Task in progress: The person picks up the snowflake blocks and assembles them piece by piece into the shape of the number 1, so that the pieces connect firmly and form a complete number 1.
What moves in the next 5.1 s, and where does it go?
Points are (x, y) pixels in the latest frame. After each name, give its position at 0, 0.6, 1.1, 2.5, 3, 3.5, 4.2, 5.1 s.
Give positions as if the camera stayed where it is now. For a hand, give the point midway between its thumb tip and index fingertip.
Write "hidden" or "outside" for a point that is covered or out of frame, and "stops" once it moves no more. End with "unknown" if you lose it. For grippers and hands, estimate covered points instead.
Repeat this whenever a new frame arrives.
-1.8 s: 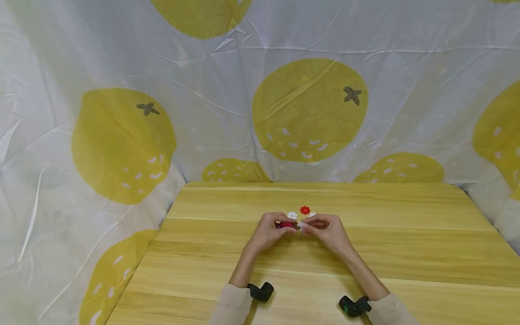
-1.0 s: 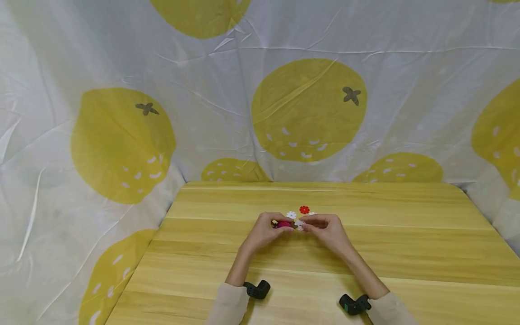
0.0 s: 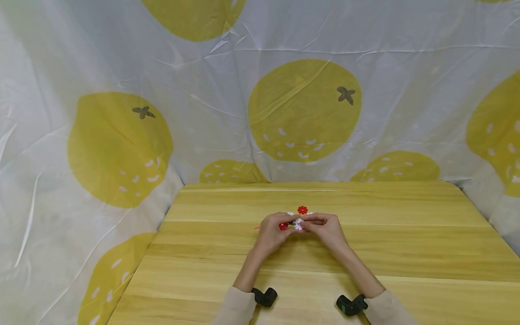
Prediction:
white snowflake block: (310, 213) (310, 213) (311, 217) (304, 223) (301, 222) (300, 222) stops
right hand: (295, 222) (310, 214) (306, 217) (299, 222) (297, 221) stops

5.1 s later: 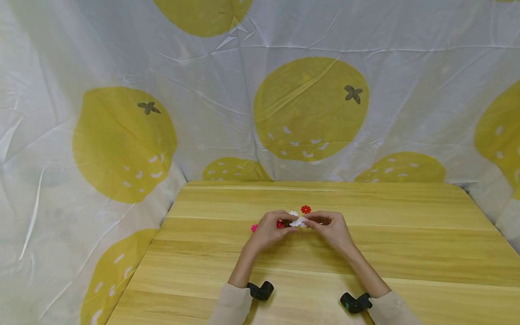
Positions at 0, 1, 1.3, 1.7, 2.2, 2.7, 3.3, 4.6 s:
white snowflake block: (295, 223) (286, 222) (284, 222) (282, 222) (281, 223) (279, 223) (280, 224) (283, 225)
white snowflake block: (301, 220) (293, 221) (290, 222) (288, 222) (287, 224) (286, 223) (286, 224) (291, 226)
white snowflake block: (293, 213) (293, 213) (293, 213) (293, 213) (293, 216) (292, 217) (298, 218) (300, 223)
left hand: (293, 226) (287, 222) (284, 223) (282, 222) (283, 225) (283, 225) (283, 225) (287, 228)
right hand: (299, 220) (295, 217) (294, 217) (288, 215) (287, 216) (289, 218) (291, 220) (294, 224)

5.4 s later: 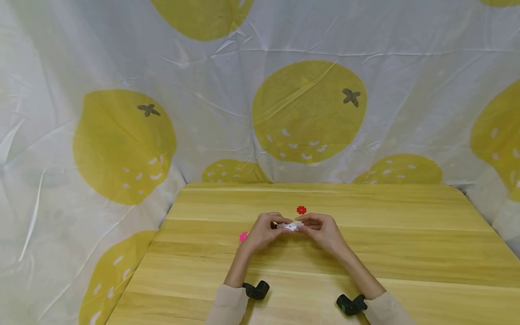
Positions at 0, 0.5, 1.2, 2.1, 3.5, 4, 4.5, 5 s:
red snowflake block: (301, 210) (301, 210) (301, 210) (300, 211) (305, 216) (304, 222) stops
right hand: (292, 226) (293, 225) (302, 212) (295, 211) (301, 215) (299, 221) stops

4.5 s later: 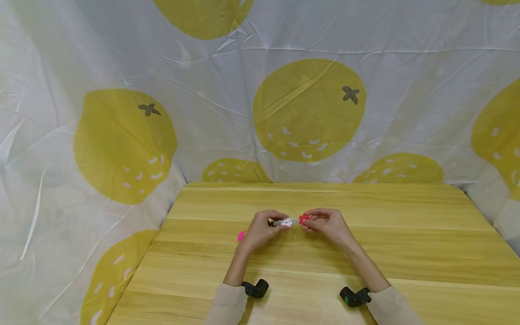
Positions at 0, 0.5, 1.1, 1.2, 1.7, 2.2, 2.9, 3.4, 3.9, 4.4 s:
multicolored snowflake block chain: (271, 222) (273, 222) (274, 222) (274, 221) (276, 221) (278, 224) (283, 226) (293, 229) (296, 227) (299, 228)
white snowflake block: (279, 222) (281, 221) (283, 221) (283, 220) (284, 219) (287, 217) (291, 214) (299, 215) stops
white snowflake block: (288, 222) (288, 222) (290, 221) (290, 220) (291, 219) (293, 218) (296, 207) (302, 207) stops
white snowflake block: (296, 220) (297, 220) (297, 219) (297, 219) (298, 216) (300, 215) (300, 200) (305, 200) (306, 199) (301, 197)
red snowflake block: (304, 218) (304, 218) (305, 217) (305, 217) (306, 214) (308, 211) (305, 194) (307, 193) (308, 191) (303, 191)
left hand: (284, 224) (285, 223) (287, 221) (287, 221) (288, 219) (286, 217) (289, 209) (295, 210) stops
right hand: (300, 219) (300, 218) (301, 217) (302, 216) (301, 213) (303, 210) (297, 213) (300, 210) (302, 208) (298, 216)

